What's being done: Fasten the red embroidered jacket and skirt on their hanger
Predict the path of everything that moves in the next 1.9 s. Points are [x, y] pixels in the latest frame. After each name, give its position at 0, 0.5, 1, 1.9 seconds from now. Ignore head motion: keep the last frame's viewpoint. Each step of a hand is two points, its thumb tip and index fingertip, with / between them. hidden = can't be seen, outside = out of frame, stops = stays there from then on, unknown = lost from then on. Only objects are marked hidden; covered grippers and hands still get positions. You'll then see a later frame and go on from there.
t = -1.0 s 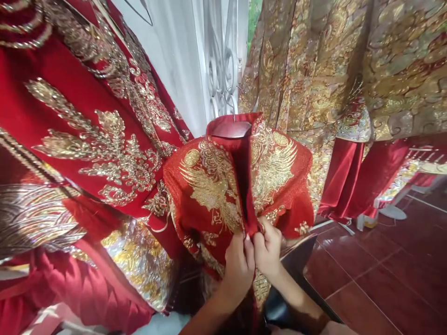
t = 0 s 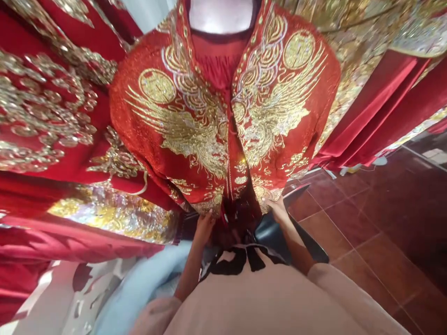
red jacket with gold phoenix embroidery: [225, 116] [228, 122] stops
left hand: [213, 209]/[210, 209] [231, 212]/[228, 211] [237, 211]/[232, 207] [236, 211]/[231, 208]
right hand: [263, 199]/[268, 192] [241, 212]/[245, 206] [240, 213]/[245, 205] [237, 220]/[240, 223]

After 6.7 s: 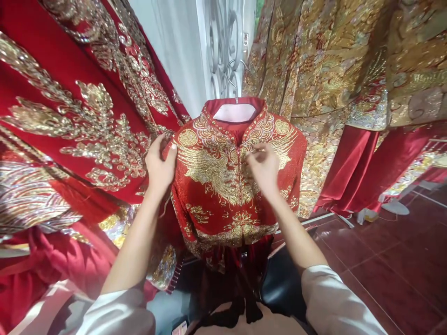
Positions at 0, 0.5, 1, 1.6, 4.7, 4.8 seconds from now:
red jacket with gold phoenix embroidery: [239, 179] [233, 175] [233, 174] [248, 177] hidden hidden
red pleated skirt with gold trim: [239, 259] [239, 259] [239, 259] [239, 259] [242, 190] [241, 192]
left hand: [175, 143]/[171, 136] [188, 143]/[184, 133] [193, 147]/[183, 134] [196, 150]/[182, 132] [228, 162]/[224, 162] [224, 161]/[222, 164]
right hand: [254, 151]/[257, 146] [236, 148]/[243, 145] [239, 143]/[240, 147] [248, 197]/[256, 199] unknown

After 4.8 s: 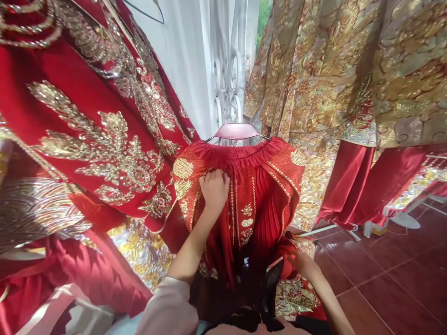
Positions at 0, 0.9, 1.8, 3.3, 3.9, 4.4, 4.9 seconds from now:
left hand: [224, 174]/[223, 177] [233, 197]/[235, 187] [241, 183]/[243, 183] [242, 189]/[244, 190] [235, 191]/[236, 193] [234, 189]/[234, 190] [229, 199]/[225, 199]

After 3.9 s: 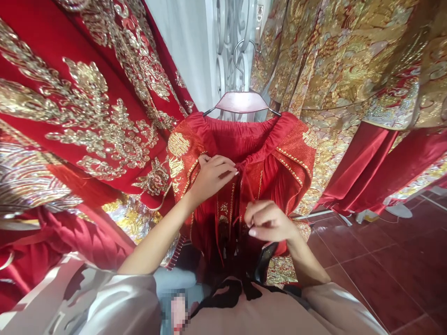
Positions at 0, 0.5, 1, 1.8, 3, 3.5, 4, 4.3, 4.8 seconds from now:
red pleated skirt with gold trim: [241, 189] [239, 192] [242, 196] [240, 202] [234, 198] [229, 203] [229, 223] [228, 221] [238, 209]
black and pink clothes hanger: [242, 102] [242, 102] [242, 102] [242, 102] [242, 102] [242, 102] [224, 97] [226, 98] [246, 101]
left hand: [236, 172]/[237, 174] [235, 171]/[235, 172] [229, 181]/[225, 180] [231, 182]/[233, 186] [189, 145]/[193, 142] [154, 128]/[156, 124] unknown
right hand: [246, 226]/[263, 231] [249, 174]/[240, 165] [302, 273]/[271, 266] [237, 186]/[236, 189] [278, 148]/[277, 141] [300, 127]/[312, 125] [284, 157]/[282, 157] [283, 135]/[269, 149] [310, 125]/[311, 134]

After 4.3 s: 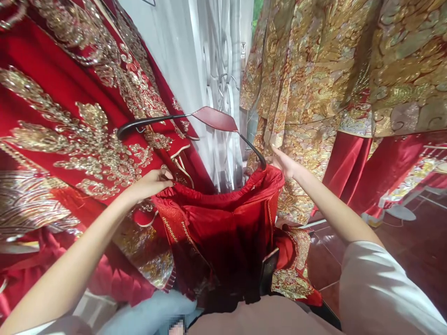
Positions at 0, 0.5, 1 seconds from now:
red pleated skirt with gold trim: [223, 233] [232, 220] [235, 217]
black and pink clothes hanger: [215, 119] [232, 122] [232, 121]
left hand: [175, 183]/[174, 181] [167, 171]/[167, 171] [165, 153]/[163, 150]
right hand: [270, 147]/[259, 161] [291, 138]/[294, 146] [292, 137]/[295, 144]

